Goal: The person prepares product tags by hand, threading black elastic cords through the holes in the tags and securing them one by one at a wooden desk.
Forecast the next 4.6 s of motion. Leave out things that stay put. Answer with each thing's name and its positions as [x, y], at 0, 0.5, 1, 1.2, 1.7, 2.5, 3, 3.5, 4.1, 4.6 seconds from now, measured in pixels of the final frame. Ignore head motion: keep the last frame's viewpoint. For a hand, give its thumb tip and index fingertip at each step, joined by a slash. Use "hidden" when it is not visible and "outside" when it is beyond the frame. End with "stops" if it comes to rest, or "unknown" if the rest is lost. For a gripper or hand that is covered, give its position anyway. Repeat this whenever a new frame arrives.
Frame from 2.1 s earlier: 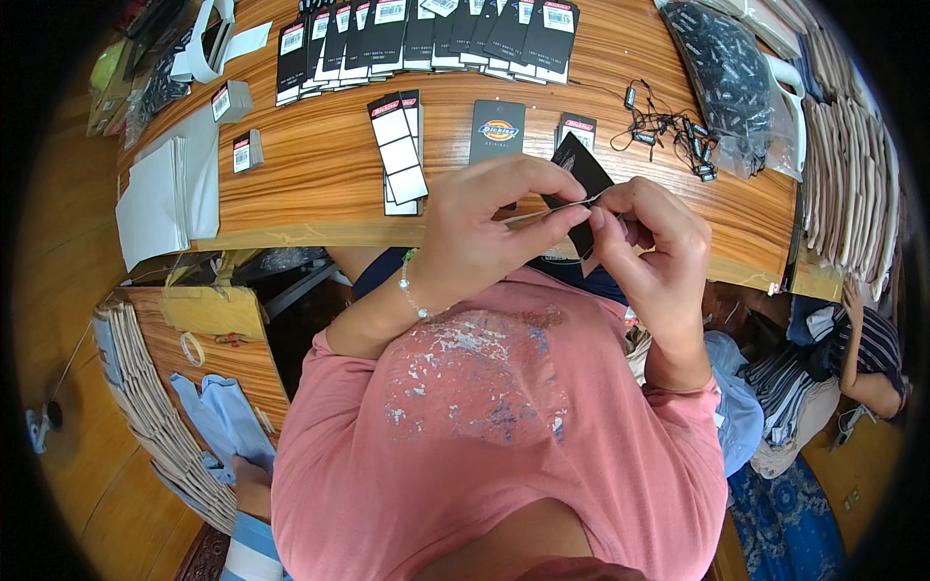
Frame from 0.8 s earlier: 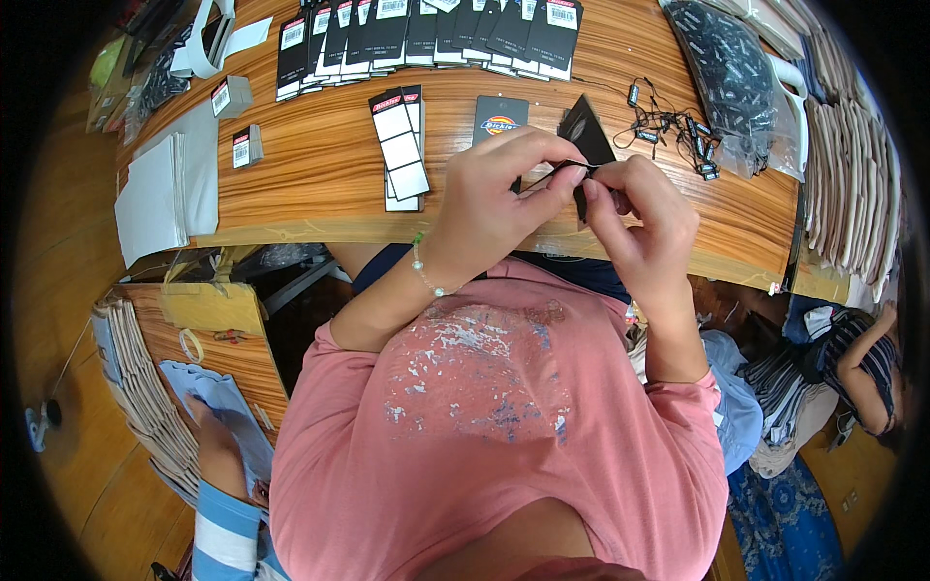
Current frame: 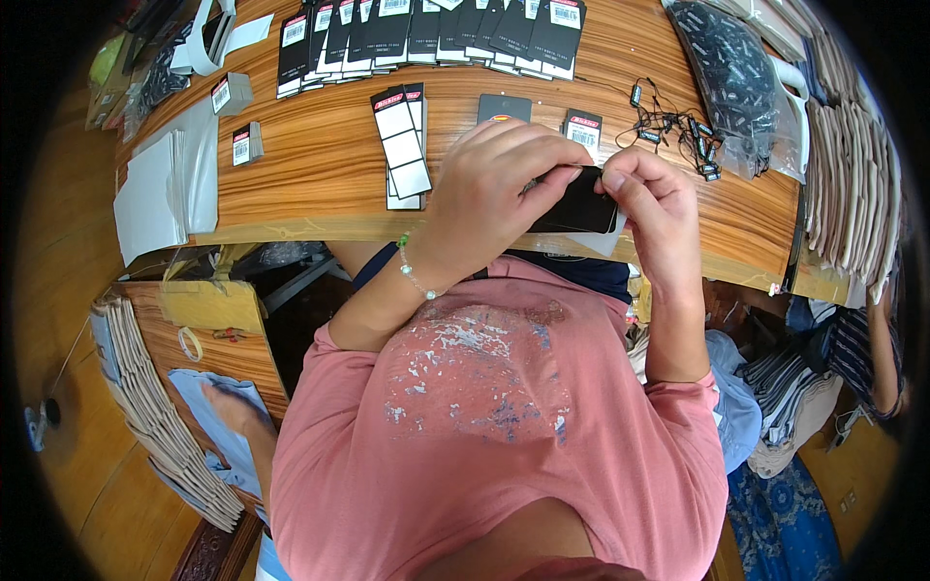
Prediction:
black hang tag with small barcode tag: [575, 208] [570, 222] [587, 258] [572, 245] [581, 248] [563, 229] [544, 239] [566, 240] [582, 179] [597, 212]
black tag with colorful Dickies logo: hidden hidden [575, 239] [566, 229] [571, 238] hidden hidden hidden [579, 167] [597, 182]
narrow tag with white panels and red logo: hidden hidden hidden [428, 127] [468, 152] [530, 197] [537, 204] [533, 217] [486, 169] [499, 135]
black cord with plastic seal: [590, 171] [593, 180] [584, 194] [588, 200] [587, 196] [586, 191] [578, 210] [583, 229] hidden hidden
left hand: [565, 171]/[571, 157] [567, 183]/[569, 174] [558, 192]/[571, 180] [548, 190]/[571, 181] [551, 205]/[571, 202] [560, 197]/[575, 158] [562, 215]/[565, 182] [562, 233]/[570, 216] [530, 166]/[531, 127] [541, 141]/[538, 92]
right hand: [606, 174]/[599, 184] [603, 188]/[600, 200] [599, 190]/[594, 206] [594, 189]/[587, 203] [595, 225]/[597, 214] [593, 193]/[590, 196] [583, 209]/[584, 213] [597, 236]/[601, 227] [628, 216]/[636, 208] [661, 187]/[659, 186]

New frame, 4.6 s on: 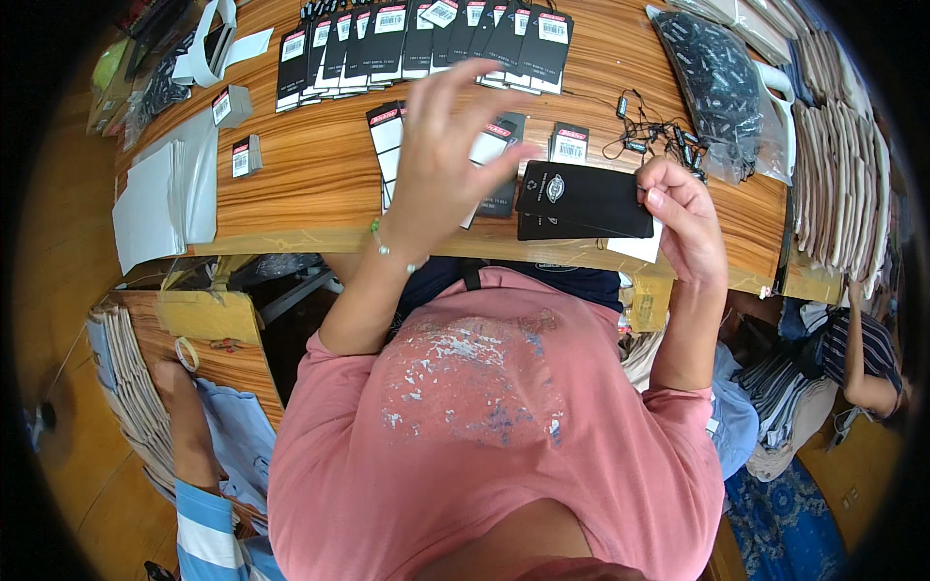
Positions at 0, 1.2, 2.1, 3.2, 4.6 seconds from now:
black hang tag with small barcode tag: [584, 221] [590, 207] [589, 249] [599, 155] [597, 137]
black tag with colorful Dickies logo: [584, 192] [574, 189] [571, 195] [567, 210] [579, 194]
left hand: [529, 153]/[526, 106] [585, 226]/[609, 156] [574, 246]/[597, 179] [570, 255]/[602, 198] [575, 247]/[610, 194]
right hand: [646, 194]/[645, 193] [610, 190]/[636, 144] [614, 215]/[610, 218] [622, 219]/[632, 215] [625, 203]/[630, 204]

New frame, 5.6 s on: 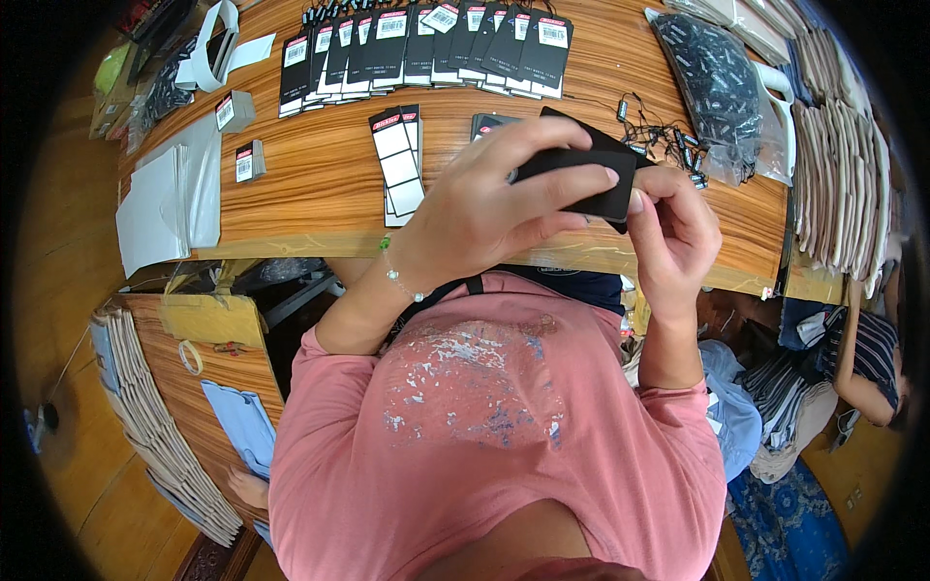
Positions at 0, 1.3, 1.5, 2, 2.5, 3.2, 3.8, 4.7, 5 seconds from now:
black hang tag with small barcode tag: [599, 139] [597, 183] [595, 203] [578, 213] [598, 167] [581, 192] [600, 190] [637, 229] [639, 239]
black tag with colorful Dickies logo: [573, 183] [553, 186] [552, 193] [543, 187] [551, 188] [569, 160] [530, 197] [472, 148] [404, 138]
left hand: [577, 228]/[604, 181] [550, 192]/[573, 159] [550, 200]/[572, 167] [554, 190]/[572, 150] [556, 203]/[583, 165] [551, 184]/[583, 155] [538, 205]/[560, 169] [478, 140]/[466, 81] [410, 125]/[387, 83]
right hand: [623, 188]/[627, 189] [620, 185]/[624, 174] [619, 194]/[621, 187] [603, 175]/[609, 182] [620, 177]/[633, 173] [607, 157]/[604, 158] [597, 181]/[608, 179] [694, 223]/[700, 223] [688, 233]/[692, 230]

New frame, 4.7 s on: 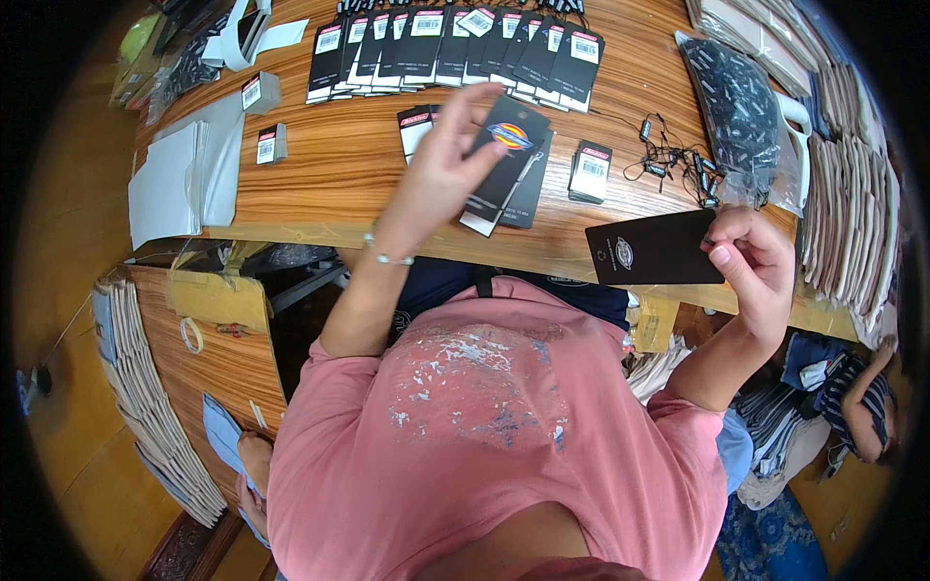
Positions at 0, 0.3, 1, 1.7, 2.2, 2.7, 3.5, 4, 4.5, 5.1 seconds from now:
black hang tag with small barcode tag: [654, 248] [654, 258] [633, 252] [646, 215] [627, 203] [616, 210] [605, 209] [593, 162] [572, 165] [566, 150]
black tag with colorful Dickies logo: [501, 153] [437, 135] [353, 156] [351, 168] stops
narrow tag with white panels and red logo: [481, 216] [481, 216] [481, 216] [506, 161] [598, 180] [591, 192] [581, 218] [563, 193] [546, 168] [536, 144]
black cord with plastic seal: hidden hidden hidden [641, 255] [628, 245] [622, 247] [615, 249] [631, 217] [624, 211] [610, 192]
left hand: [507, 146]/[502, 87] [442, 124]/[423, 79] [355, 128]/[321, 116] [518, 155]/[510, 123] [592, 185]/[599, 153] [599, 199]/[626, 178] [593, 147]/[610, 153] [563, 115]/[576, 106] [532, 90]/[548, 87] [510, 79]/[524, 76]
right hand: [709, 247]/[714, 248] [701, 257]/[705, 254] [667, 242]/[670, 244] [673, 191]/[671, 190] [646, 177]/[651, 184] [648, 181]/[647, 186] [626, 186]/[618, 180] [656, 218]/[637, 149] [635, 250]/[626, 168] [628, 227]/[627, 182]

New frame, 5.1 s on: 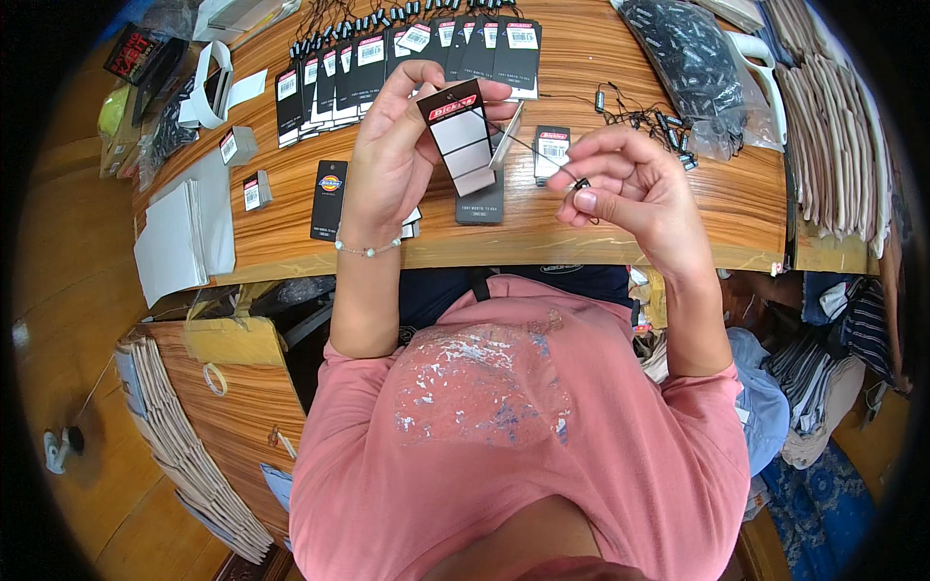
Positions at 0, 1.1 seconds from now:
black hang tag with small barcode tag: [501, 138] [464, 164]
narrow tag with white panels and red logo: [461, 139] [451, 182]
left hand: [431, 87]/[444, 80] [329, 130]/[345, 117]
right hand: [582, 197]/[572, 153] [600, 182]/[606, 136]

